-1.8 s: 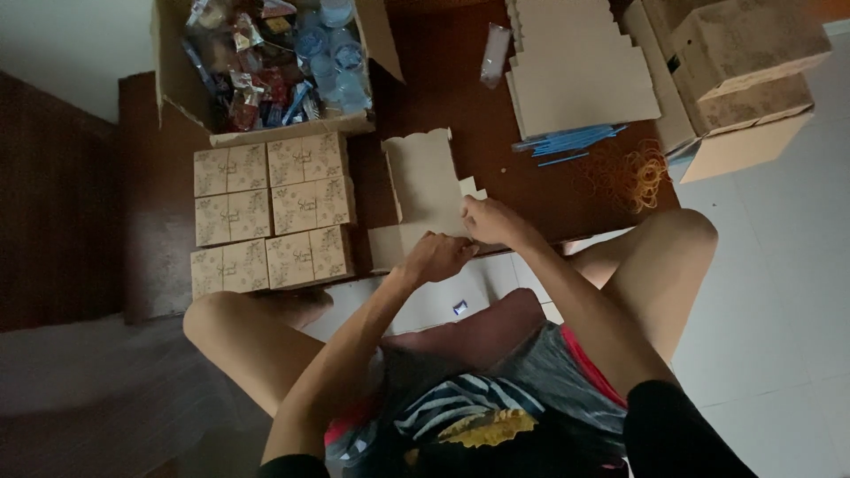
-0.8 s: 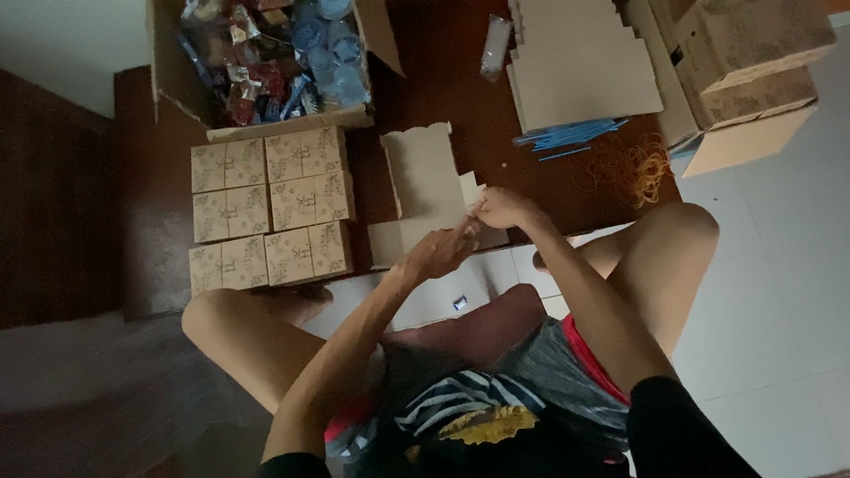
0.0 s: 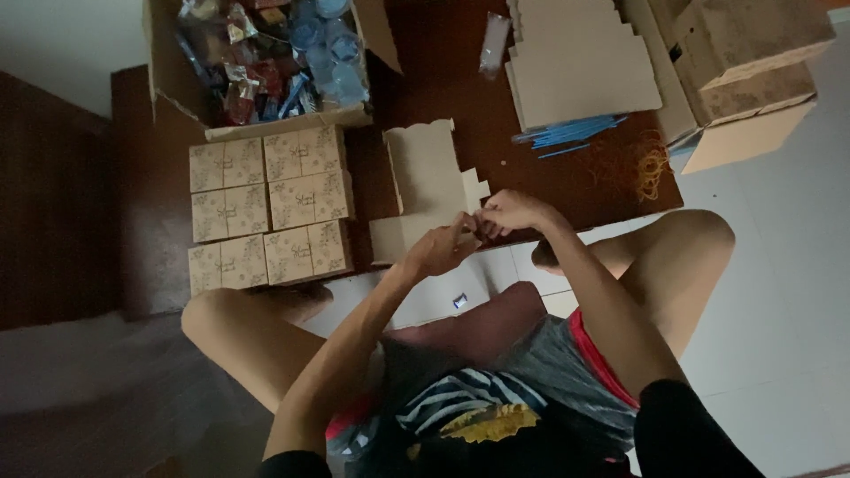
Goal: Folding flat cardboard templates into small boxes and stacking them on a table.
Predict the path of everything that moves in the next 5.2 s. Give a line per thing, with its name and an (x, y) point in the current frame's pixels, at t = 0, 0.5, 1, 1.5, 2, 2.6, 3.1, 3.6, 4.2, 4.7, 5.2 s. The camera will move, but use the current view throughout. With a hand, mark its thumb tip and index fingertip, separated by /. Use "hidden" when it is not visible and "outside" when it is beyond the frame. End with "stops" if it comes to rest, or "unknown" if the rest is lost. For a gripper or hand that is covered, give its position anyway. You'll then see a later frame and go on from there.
right hand: (476, 211)/(482, 222) (467, 224)/(474, 234) (471, 229)/(487, 240) (482, 239)/(490, 245) (485, 236)/(486, 244) (481, 242)/(489, 245) (476, 246)/(485, 246) (479, 241)/(482, 241) (473, 236)/(481, 241) (465, 229)/(485, 235) (471, 225)/(488, 234)

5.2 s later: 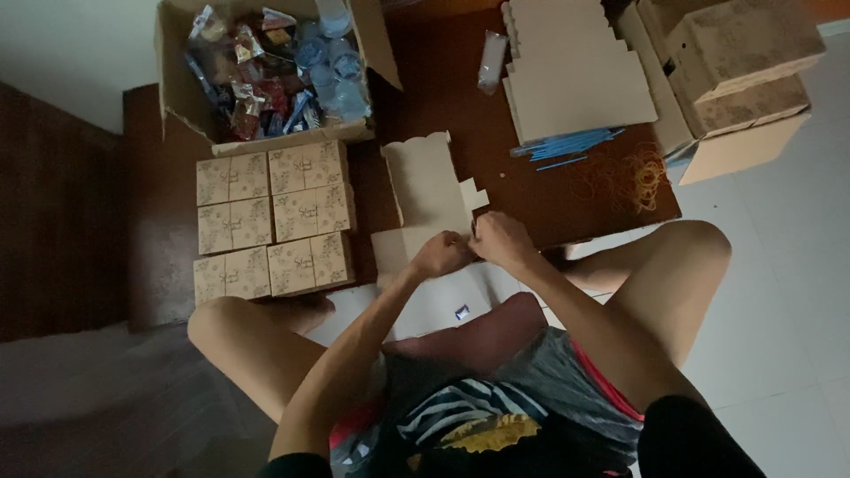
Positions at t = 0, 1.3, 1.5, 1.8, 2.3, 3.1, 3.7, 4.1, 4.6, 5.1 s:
foldable cardboard box template: (429, 199) (428, 199) (428, 199) (428, 200) (442, 198) (461, 193) stops
left hand: (476, 253)/(475, 246) (470, 261)/(468, 261) (472, 261)/(469, 257) (466, 260)/(457, 268) (427, 263)/(421, 262) (430, 268)/(424, 257) (425, 239)/(423, 228) (434, 234)/(431, 228) (441, 231)/(436, 230) (446, 232)/(440, 230)
right hand: (470, 238)/(488, 246) (476, 238)/(485, 236) (479, 241)/(484, 204) (475, 259)/(488, 263) (488, 254)/(498, 262) (441, 267)/(459, 278) (438, 263)/(456, 273) (429, 258)/(450, 268) (435, 255)/(447, 263) (445, 254)/(446, 241)

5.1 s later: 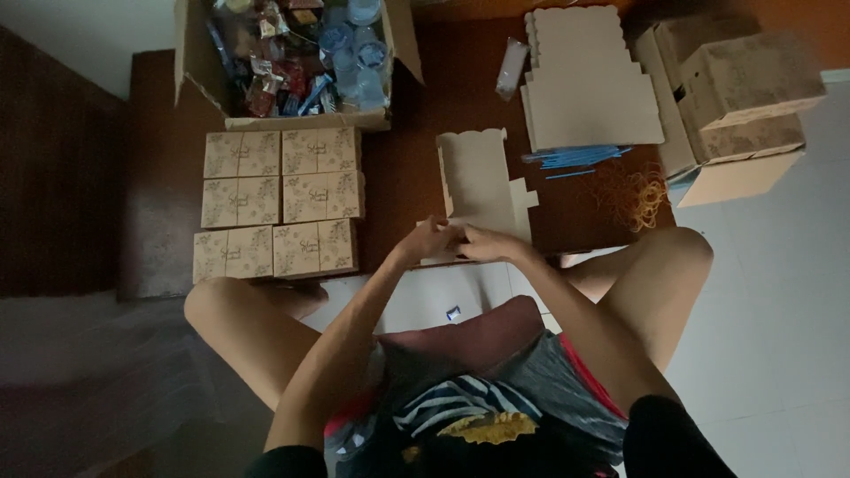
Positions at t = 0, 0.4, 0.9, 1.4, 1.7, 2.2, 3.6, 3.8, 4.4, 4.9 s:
left hand: (456, 228)/(448, 226) (434, 246)/(423, 225) (448, 240)/(439, 236) (446, 252)/(442, 257) (452, 243)/(449, 253) (452, 234)/(443, 246) (455, 234)/(444, 245) (457, 228)/(454, 245) (458, 233)/(454, 245) (464, 231)/(449, 212)
right hand: (455, 249)/(455, 237) (453, 247)/(467, 255) (450, 251)/(454, 249) (450, 248)/(460, 246) (451, 236)/(455, 239) (453, 234)/(454, 237) (453, 234)/(462, 244) (453, 230)/(463, 243) (460, 248)/(458, 241) (481, 249)/(472, 206)

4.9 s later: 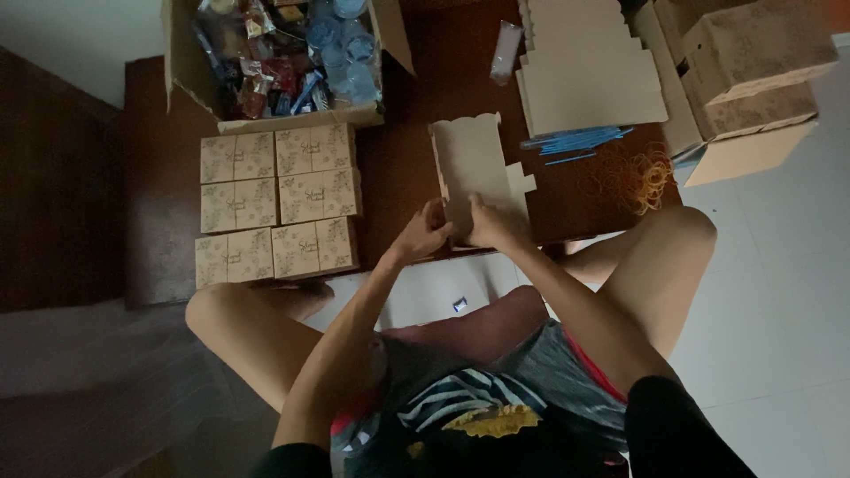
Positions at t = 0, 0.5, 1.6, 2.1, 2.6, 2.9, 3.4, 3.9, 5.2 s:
foldable cardboard box template: (475, 181) (474, 183) (473, 186) (474, 187) (474, 186) (475, 186) (475, 188) (475, 187) (486, 214)
left hand: (461, 223)/(447, 205) (466, 210)/(441, 194) (464, 227)/(449, 207) (464, 228)/(449, 210) (465, 227)/(449, 207) (466, 229)/(450, 208) (463, 232)/(449, 208) (462, 236)/(451, 194) (460, 227)/(440, 189)
right hand: (479, 240)/(469, 197) (482, 243)/(479, 232) (540, 192)/(536, 184) (523, 197)/(502, 187) (525, 199)/(507, 195) (521, 204)/(505, 175) (521, 197)/(505, 179) (515, 194)/(506, 168) (508, 205)/(516, 169)

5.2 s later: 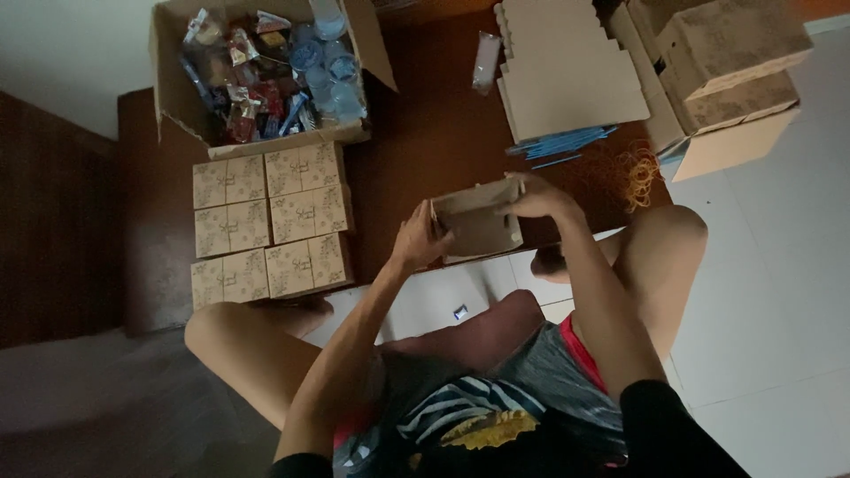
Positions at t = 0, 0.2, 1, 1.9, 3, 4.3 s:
foldable cardboard box template: (475, 220) (476, 222) (474, 217) (470, 200) (416, 201) (413, 206)
left hand: (451, 235)/(429, 198) (444, 226)/(428, 198) (438, 211)/(434, 211) (434, 211)/(421, 195) (454, 201)/(452, 208) (444, 213)/(447, 217)
right hand: (495, 210)/(502, 174) (507, 203)/(501, 175) (496, 194)/(496, 188) (492, 203)/(509, 205) (450, 207)/(451, 214) (452, 213)/(454, 217)

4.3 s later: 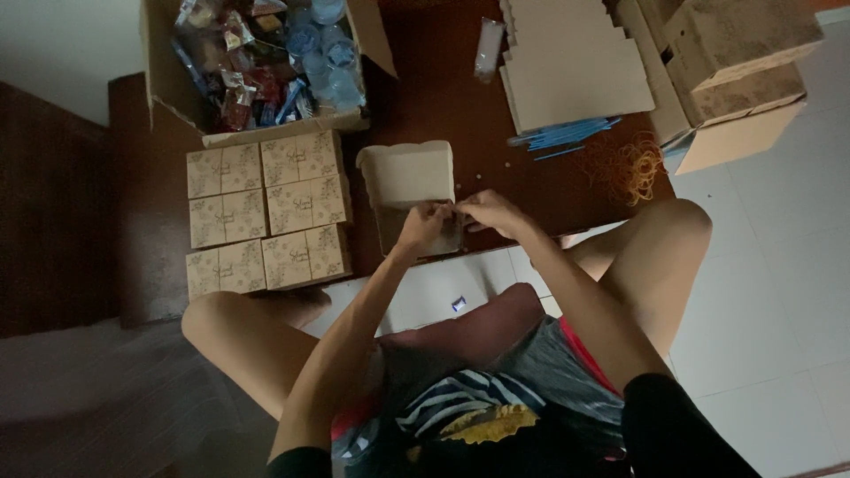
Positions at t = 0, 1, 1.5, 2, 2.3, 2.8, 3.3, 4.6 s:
left hand: (444, 206)/(447, 211) (446, 212)/(447, 216) (449, 205)/(446, 215) (447, 207)/(449, 214) (452, 209)/(449, 215) (446, 207)/(449, 219) (447, 212)/(449, 217) (451, 222)/(447, 221)

